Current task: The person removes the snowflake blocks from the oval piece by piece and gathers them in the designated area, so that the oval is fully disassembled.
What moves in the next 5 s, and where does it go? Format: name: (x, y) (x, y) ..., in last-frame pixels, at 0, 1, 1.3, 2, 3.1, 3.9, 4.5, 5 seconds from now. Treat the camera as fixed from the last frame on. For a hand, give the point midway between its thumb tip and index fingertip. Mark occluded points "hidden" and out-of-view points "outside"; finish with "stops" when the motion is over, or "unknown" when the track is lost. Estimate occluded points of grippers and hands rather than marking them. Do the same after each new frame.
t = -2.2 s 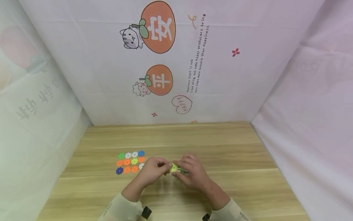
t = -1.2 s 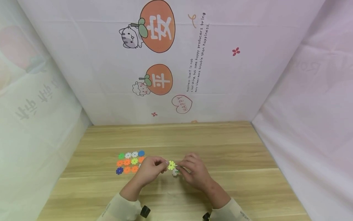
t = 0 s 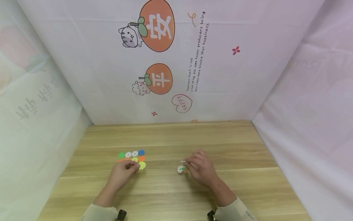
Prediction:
yellow snowflake block: (142, 165) (135, 174) (135, 174) (136, 174) hidden (136, 174) stops
white snowflake block: (183, 161) (183, 161) (184, 162) (182, 162) (181, 161) (174, 166) stops
joined green and white snowflake blocks: (182, 169) (182, 169) (182, 169) (181, 169) (179, 172) (177, 173) (175, 176) (176, 178)
left hand: (143, 166) (136, 173) (135, 173) (136, 172) (151, 166) (177, 168) stops
right hand: (186, 163) (186, 163) (187, 164) (186, 164) (184, 162) (180, 168) (179, 170) (177, 169)

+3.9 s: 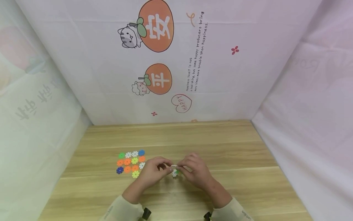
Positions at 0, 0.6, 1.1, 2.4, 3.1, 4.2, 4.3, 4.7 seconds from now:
white snowflake block: (174, 166) (173, 166) (172, 165) (157, 161) (141, 164) (128, 177) stops
left hand: (177, 168) (177, 168) (175, 168) (161, 163) (144, 165) (130, 177) stops

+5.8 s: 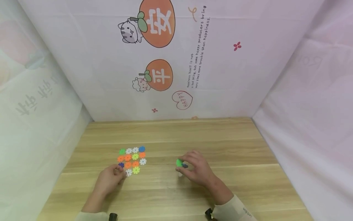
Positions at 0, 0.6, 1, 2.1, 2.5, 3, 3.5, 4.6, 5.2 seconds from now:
green snowflake block: (179, 163) (178, 163) (177, 164) (173, 164) (171, 164) (170, 166) (154, 160) (144, 167) (144, 168)
blue snowflake block: (185, 166) hidden hidden (176, 164) (175, 165) (174, 166) (183, 162) stops
left hand: (128, 173) (137, 166) (156, 164) (174, 165) (172, 165) (170, 166) (156, 162) (146, 166) (146, 166)

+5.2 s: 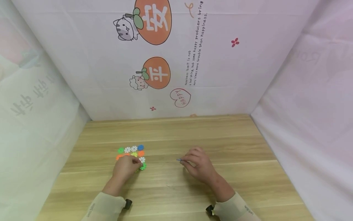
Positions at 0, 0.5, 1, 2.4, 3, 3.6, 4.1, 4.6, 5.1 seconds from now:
blue snowflake block: (180, 160) (179, 160) (178, 161) (171, 164) (171, 164) (170, 163) (169, 162) (164, 160) (149, 158)
left hand: (144, 165) (144, 165) (151, 163) (173, 166) (174, 165) (172, 164) (171, 163) (166, 161) (150, 160)
right hand: (183, 161) (183, 162) (182, 162) (176, 166) (175, 167) (175, 166) (176, 165) (178, 165) (182, 163)

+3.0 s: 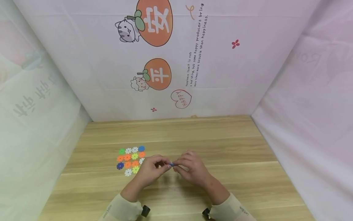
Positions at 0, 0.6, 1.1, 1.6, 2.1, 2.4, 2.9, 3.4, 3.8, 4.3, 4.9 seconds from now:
blue snowflake block: (172, 165) (171, 163) (170, 163) (166, 161) (151, 158) (138, 160) (127, 166) (121, 174) stops
orange snowflake block: hidden (176, 166) (176, 165) (177, 164) (182, 162) (181, 162) (182, 162) (182, 162) (181, 162) (180, 162) (178, 165)
joined green and white snowflake blocks: hidden (183, 168) (182, 167) (184, 166) (188, 165) (189, 164) (189, 164) (189, 164) (188, 164) (186, 165) (185, 167)
left hand: (175, 166) (173, 165) (172, 164) (167, 162) (151, 160) (139, 162) (127, 168) (120, 173) (119, 175) (121, 172) (141, 167)
right hand: (176, 167) (176, 167) (177, 166) (179, 166) (183, 163) (183, 163) (183, 163) (183, 163) (182, 164) (181, 165) (179, 167)

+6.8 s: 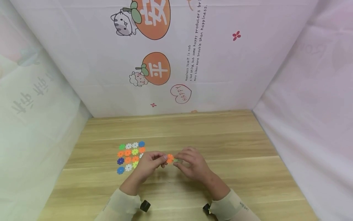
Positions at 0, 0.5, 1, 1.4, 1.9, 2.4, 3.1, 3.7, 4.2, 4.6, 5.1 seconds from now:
orange snowflake block: (170, 158) (161, 154) (155, 157) (149, 160) (143, 168) (140, 170) (140, 171) hidden hidden hidden hidden
left hand: (171, 159) (164, 155) (157, 158) (150, 161) (144, 168) (141, 170) (141, 171) (149, 167) (165, 165) (172, 164) (172, 165)

